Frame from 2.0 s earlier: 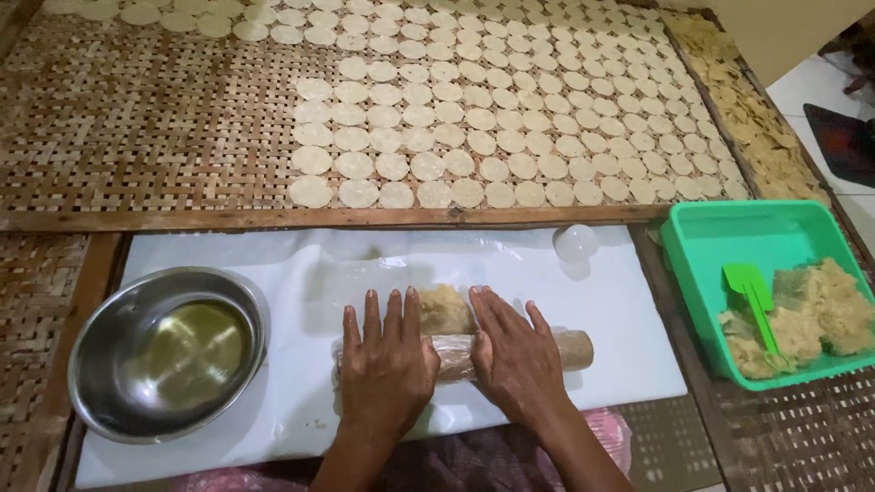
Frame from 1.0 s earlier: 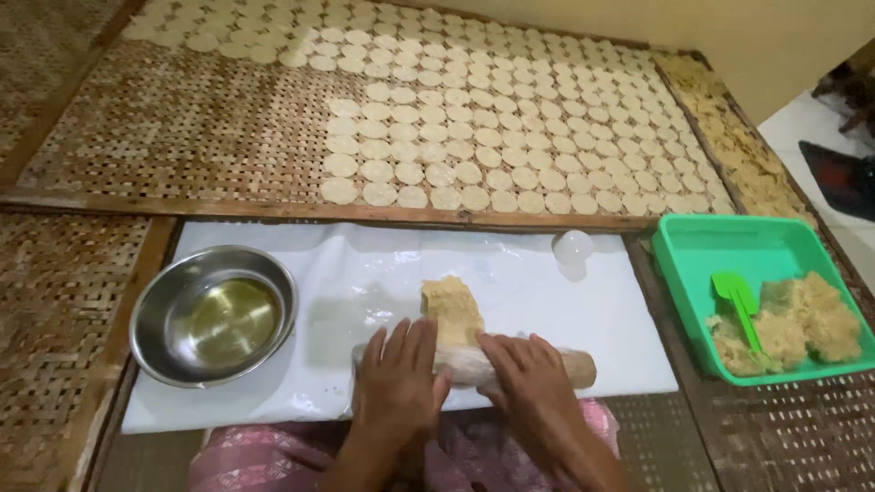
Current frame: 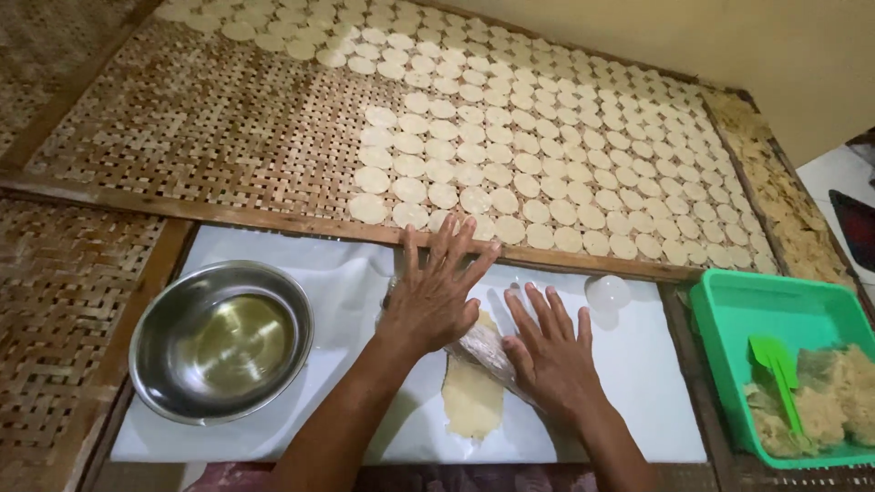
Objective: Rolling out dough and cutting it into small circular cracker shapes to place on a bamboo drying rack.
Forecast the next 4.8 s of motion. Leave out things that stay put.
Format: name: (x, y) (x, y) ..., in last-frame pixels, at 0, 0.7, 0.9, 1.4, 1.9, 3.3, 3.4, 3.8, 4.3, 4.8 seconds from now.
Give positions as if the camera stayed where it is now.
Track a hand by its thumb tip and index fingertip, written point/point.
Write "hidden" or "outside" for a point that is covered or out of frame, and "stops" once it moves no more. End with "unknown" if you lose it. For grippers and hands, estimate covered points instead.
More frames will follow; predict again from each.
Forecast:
plastic-wrapped wooden rolling pin: (489, 351) (478, 367) (475, 375) (470, 391) (472, 413) (465, 387) (464, 392) (467, 394) (491, 450) (493, 415)
left hand: (472, 303)/(495, 243) (450, 322)/(445, 277) (444, 331)/(435, 286) (434, 365)/(420, 318) (430, 419)/(417, 360) (429, 340)/(419, 292) (425, 352)/(414, 302) (424, 358)/(410, 311) (441, 444)/(430, 384) (439, 378)/(432, 320)
right hand: (507, 344)/(510, 298) (507, 350)/(501, 305) (504, 353)/(501, 311) (499, 383)/(501, 332) (501, 428)/(498, 372) (483, 379)/(484, 328) (479, 394)/(481, 341) (478, 423)/(472, 362) (526, 477)/(505, 419) (511, 399)/(503, 350)

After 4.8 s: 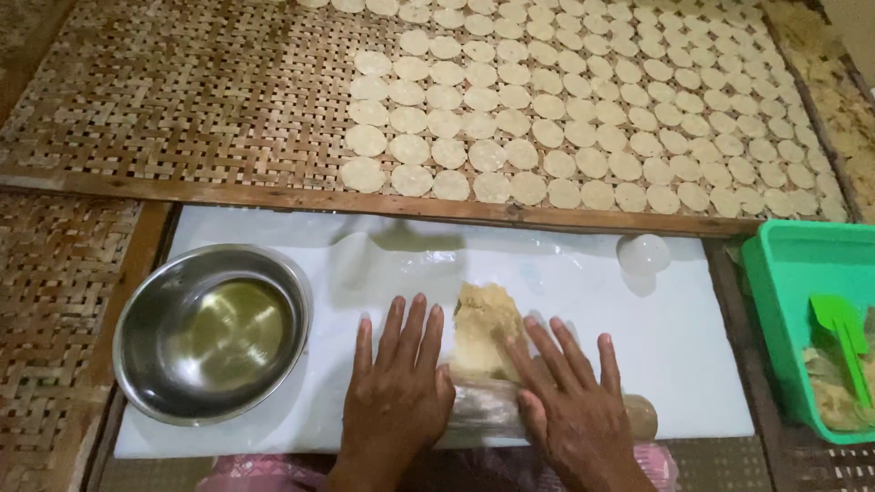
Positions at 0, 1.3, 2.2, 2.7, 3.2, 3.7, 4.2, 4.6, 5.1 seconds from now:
plastic-wrapped wooden rolling pin: (500, 411) (498, 375) (510, 428) (483, 326) (478, 315) (492, 324) (507, 354) (505, 354) (509, 345)
left hand: (441, 372)/(430, 310) (449, 335)/(445, 273) (455, 419)/(442, 356) (444, 330)/(422, 281) (444, 326)/(433, 274) (461, 343)/(445, 295) (481, 392)/(470, 330) (476, 366)/(464, 311) (477, 342)/(458, 278)
right hand: (521, 392)/(512, 339) (517, 340)/(508, 288) (521, 435)/(537, 369) (513, 350)/(489, 298) (493, 265)/(478, 245) (519, 276)/(504, 238) (555, 320)/(546, 276) (548, 315)/(541, 271) (516, 291)/(508, 243)

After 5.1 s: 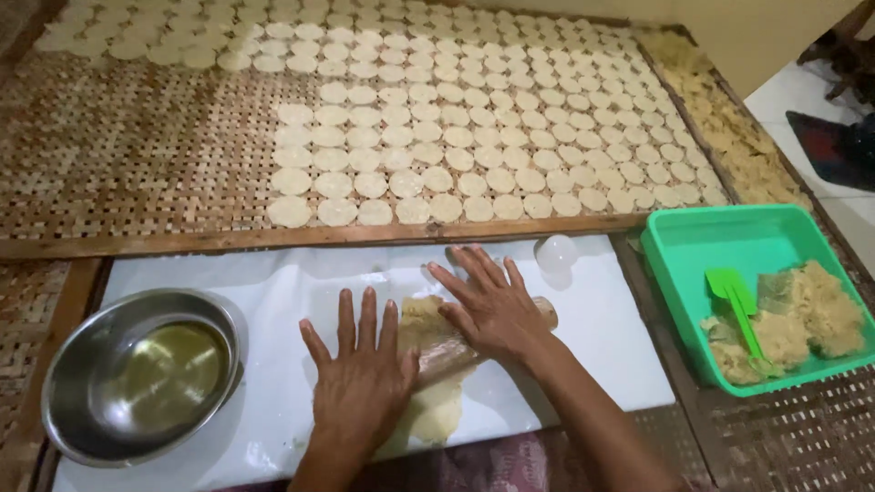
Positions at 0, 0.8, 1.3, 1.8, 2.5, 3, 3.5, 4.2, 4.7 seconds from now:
plastic-wrapped wooden rolling pin: (444, 355) (456, 386) (465, 411) (417, 352) (411, 353) (430, 376) (441, 392) (445, 356) (432, 336)
left hand: (414, 357)/(389, 301) (436, 409)/(405, 356) (453, 461)/(429, 397) (374, 392)/(372, 330) (409, 399)/(379, 343) (431, 434)/(402, 372) (440, 468)/(419, 403) (392, 390)/(394, 331) (386, 328)/(361, 280)
right hand: (444, 305)/(431, 263) (487, 343)/(468, 305) (503, 389)/(502, 335) (444, 332)/(441, 299) (442, 286)/(422, 255) (478, 318)/(464, 278) (505, 357)/(500, 311) (504, 379)/(493, 326) (479, 358)/(464, 312)

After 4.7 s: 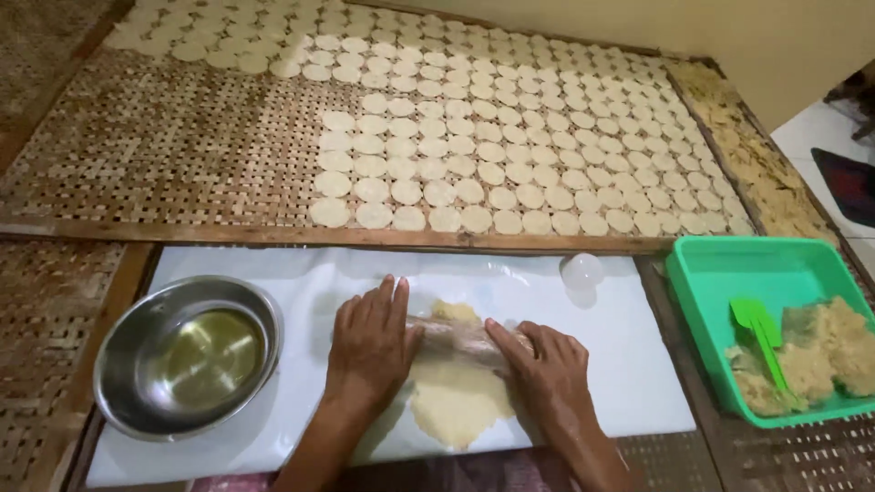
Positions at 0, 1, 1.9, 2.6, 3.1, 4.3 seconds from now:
plastic-wrapped wooden rolling pin: (461, 340) (443, 355) (440, 384) (442, 413) (450, 395) (461, 315)
left hand: (419, 328)/(400, 282) (413, 321)/(394, 275) (404, 371)/(378, 335) (409, 424)/(382, 373) (407, 425)/(404, 356) (420, 282)/(424, 225)
right hand: (502, 367)/(492, 321) (491, 334)/(478, 294) (489, 366)/(481, 329) (503, 411)/(493, 362) (504, 420)/(499, 369) (500, 271)/(495, 254)

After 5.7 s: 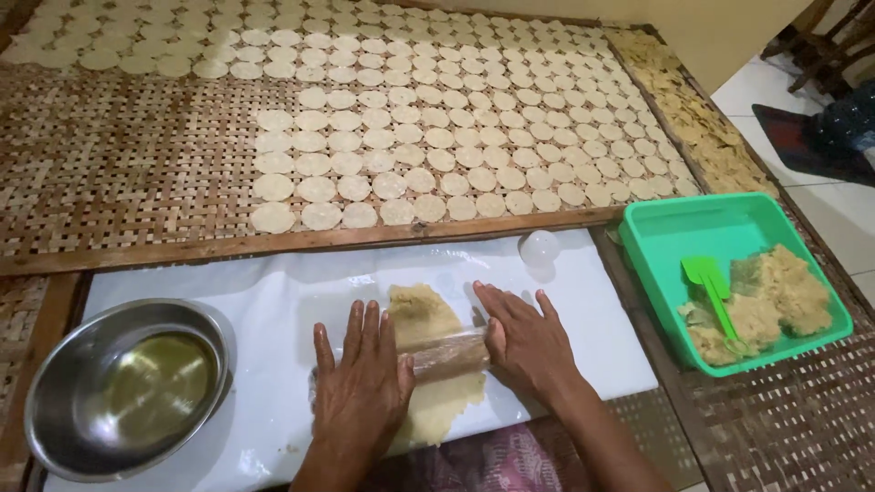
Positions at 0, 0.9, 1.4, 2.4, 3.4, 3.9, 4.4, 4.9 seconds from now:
plastic-wrapped wooden rolling pin: (440, 358) (443, 387) (440, 378) (436, 328) (421, 370) (428, 408) (423, 358) (423, 329)
left hand: (406, 362)/(385, 316) (395, 412)/(400, 351) (429, 394)/(397, 327) (404, 273)/(397, 222) (382, 361)/(364, 313) (371, 398)/(353, 348) (367, 325)/(353, 274) (358, 275)/(348, 222)
right hand: (497, 325)/(483, 285) (502, 413)/(496, 350) (496, 356)/(490, 320) (481, 278)/(483, 279) (459, 397)/(443, 337) (465, 425)/(458, 374) (460, 328)/(444, 292) (456, 283)/(440, 252)

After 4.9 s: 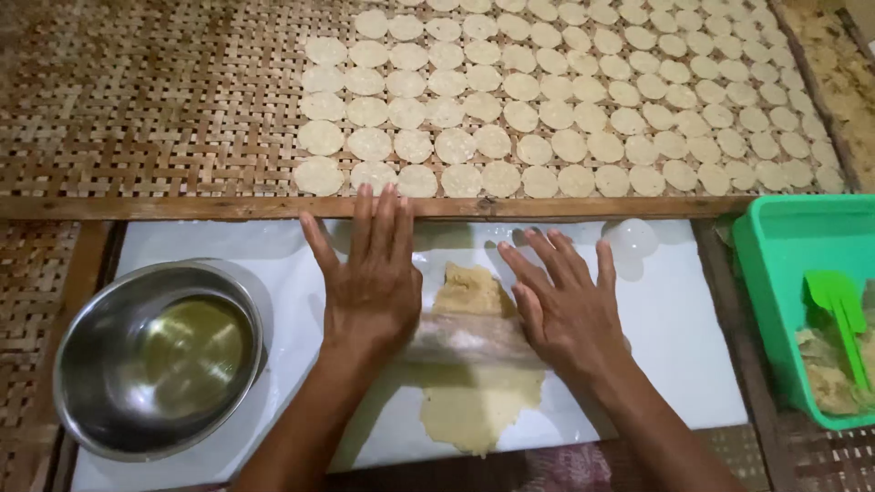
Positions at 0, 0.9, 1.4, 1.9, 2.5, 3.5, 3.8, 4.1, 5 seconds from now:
plastic-wrapped wooden rolling pin: (476, 342) (486, 401) (495, 442) (492, 405) (491, 388) (498, 383) (493, 463) (493, 436) (500, 454)
left hand: (405, 267)/(399, 201) (434, 387)/(408, 332) (436, 457)/(418, 396) (455, 381)/(415, 312) (453, 355)/(420, 296) (449, 358)/(419, 306) (449, 433)/(424, 370) (443, 383)/(431, 321) (446, 423)/(434, 361)
right hand: (522, 289)/(506, 247) (534, 379)/(526, 329) (546, 431)/(548, 383) (491, 480)/(521, 409) (478, 439)/(512, 384) (528, 414)/(528, 350) (534, 488)/(529, 419) (525, 427)/(524, 365) (529, 464)/(543, 395)

